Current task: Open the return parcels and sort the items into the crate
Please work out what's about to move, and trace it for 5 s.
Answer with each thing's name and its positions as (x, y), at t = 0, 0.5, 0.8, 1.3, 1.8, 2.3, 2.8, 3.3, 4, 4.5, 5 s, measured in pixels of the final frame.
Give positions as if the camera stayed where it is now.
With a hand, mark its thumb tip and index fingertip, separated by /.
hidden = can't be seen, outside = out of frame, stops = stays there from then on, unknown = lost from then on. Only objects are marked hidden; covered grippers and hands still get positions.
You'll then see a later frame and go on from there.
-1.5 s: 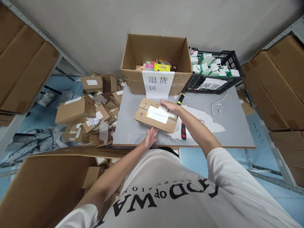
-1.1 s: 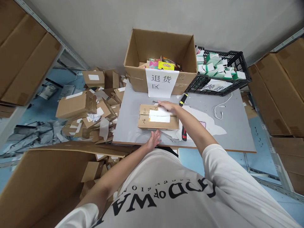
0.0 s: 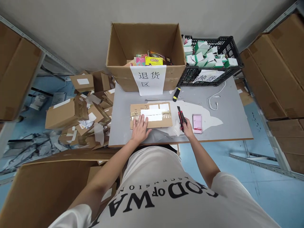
red and black utility knife: (181, 118) (180, 123) (183, 128) (188, 118) (180, 123) (170, 128) stops
right hand: (183, 122)/(183, 118) (181, 125)/(180, 119) (184, 129)/(180, 124) (189, 125)/(191, 118) (178, 130)/(180, 123) (155, 116)/(153, 104) (157, 109)/(154, 108) (155, 98)/(156, 94) (158, 107)/(156, 98) (157, 123)/(153, 121) (158, 140)/(151, 134)

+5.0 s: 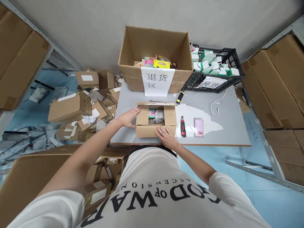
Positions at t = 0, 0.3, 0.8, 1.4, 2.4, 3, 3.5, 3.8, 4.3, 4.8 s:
crumpled white packing paper: (159, 116) (159, 116) (159, 116) (159, 116) (159, 116) (154, 118) (155, 117) (154, 115) (106, 114) (103, 125)
left hand: (137, 127)/(141, 110) (139, 124)/(143, 112) (155, 126)/(153, 125) (153, 126)/(144, 115) (147, 127)/(139, 113) (149, 116)/(150, 115) (155, 121)/(156, 118) (155, 115)/(153, 114) (102, 112)/(100, 106) (93, 110)/(89, 104)

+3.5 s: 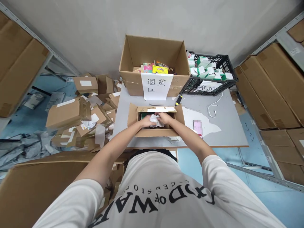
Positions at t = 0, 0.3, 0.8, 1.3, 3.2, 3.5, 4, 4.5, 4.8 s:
crumpled white packing paper: (155, 120) (154, 118) (108, 118) (103, 130) hidden hidden hidden hidden hidden
green and white product box: (145, 116) (145, 116) (145, 116) (145, 116) (154, 116) (155, 117) (162, 116) (174, 140) (162, 135)
left hand: (156, 125)/(156, 121) (155, 119)/(154, 118) (104, 117)/(101, 111) (94, 115)/(90, 109) (147, 123)/(150, 113) (144, 123)/(148, 113) (151, 117)/(151, 98) (167, 145)/(175, 128) (156, 140)/(165, 127)
right hand: (158, 119)/(155, 117) (156, 118)/(155, 110) (113, 110)/(109, 103) (124, 113)/(120, 110) (163, 122)/(159, 113) (167, 124)/(163, 114) (177, 126)/(174, 111) (178, 149)/(179, 136) (164, 140)/(165, 130)

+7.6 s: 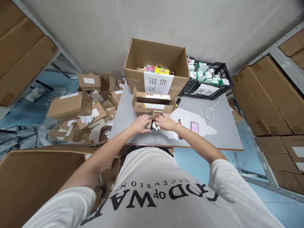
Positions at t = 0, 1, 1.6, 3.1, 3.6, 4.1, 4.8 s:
pale blue bottle: (155, 126) (155, 125) (155, 125) (174, 120) (173, 116) (174, 118) (170, 116)
left hand: (152, 133)/(150, 126) (154, 132)/(151, 129) (154, 132)/(151, 129) (163, 130)/(175, 127) (173, 134)/(166, 118) (164, 124)/(171, 125) (165, 131)/(165, 123)
right hand: (159, 127)/(157, 126) (154, 129)/(158, 125) (156, 129)/(158, 122) (192, 102)/(182, 98) (180, 114)/(183, 108) (182, 111)/(181, 108) (183, 107)/(178, 104)

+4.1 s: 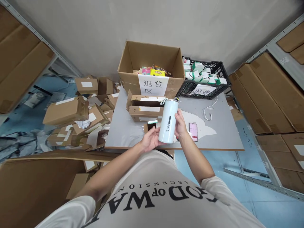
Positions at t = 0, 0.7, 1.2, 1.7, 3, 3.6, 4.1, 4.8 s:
pale blue bottle: (168, 122) (163, 120) (163, 120) (167, 120) (169, 124) (161, 126) (158, 123) (156, 124)
left hand: (157, 128)/(166, 129) (159, 136)/(160, 127) (165, 139)/(156, 127) (157, 136)/(163, 129) (148, 132)/(154, 130) (151, 133)/(152, 122) stops
right hand: (175, 114)/(175, 111) (176, 110)/(172, 107) (165, 112)/(170, 102) (178, 105)/(172, 103) (180, 114)/(184, 108) (172, 121)/(177, 116) (168, 120)/(174, 117) (158, 127)/(162, 122)

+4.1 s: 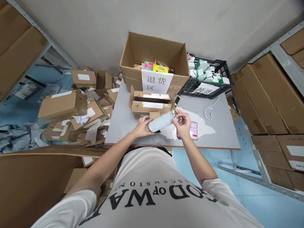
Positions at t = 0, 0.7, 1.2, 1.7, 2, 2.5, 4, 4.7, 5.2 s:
pale blue bottle: (162, 122) (161, 123) (158, 124) (157, 125) (157, 128) (156, 129) hidden hidden hidden
left hand: (154, 135)/(153, 120) (155, 134)/(154, 119) (155, 133)/(154, 124) (155, 133)/(154, 125) (155, 134)/(154, 124) (156, 135)/(155, 123) (154, 133)/(152, 125) (153, 132)/(153, 129) (152, 132)/(151, 129)
right hand: (174, 119)/(179, 117) (163, 126)/(167, 121) (154, 127)/(159, 122) (168, 127)/(157, 121) (165, 126)/(152, 122) (161, 132)/(153, 124) (160, 129)/(160, 123) (158, 131)/(155, 125) (157, 132)/(155, 130)

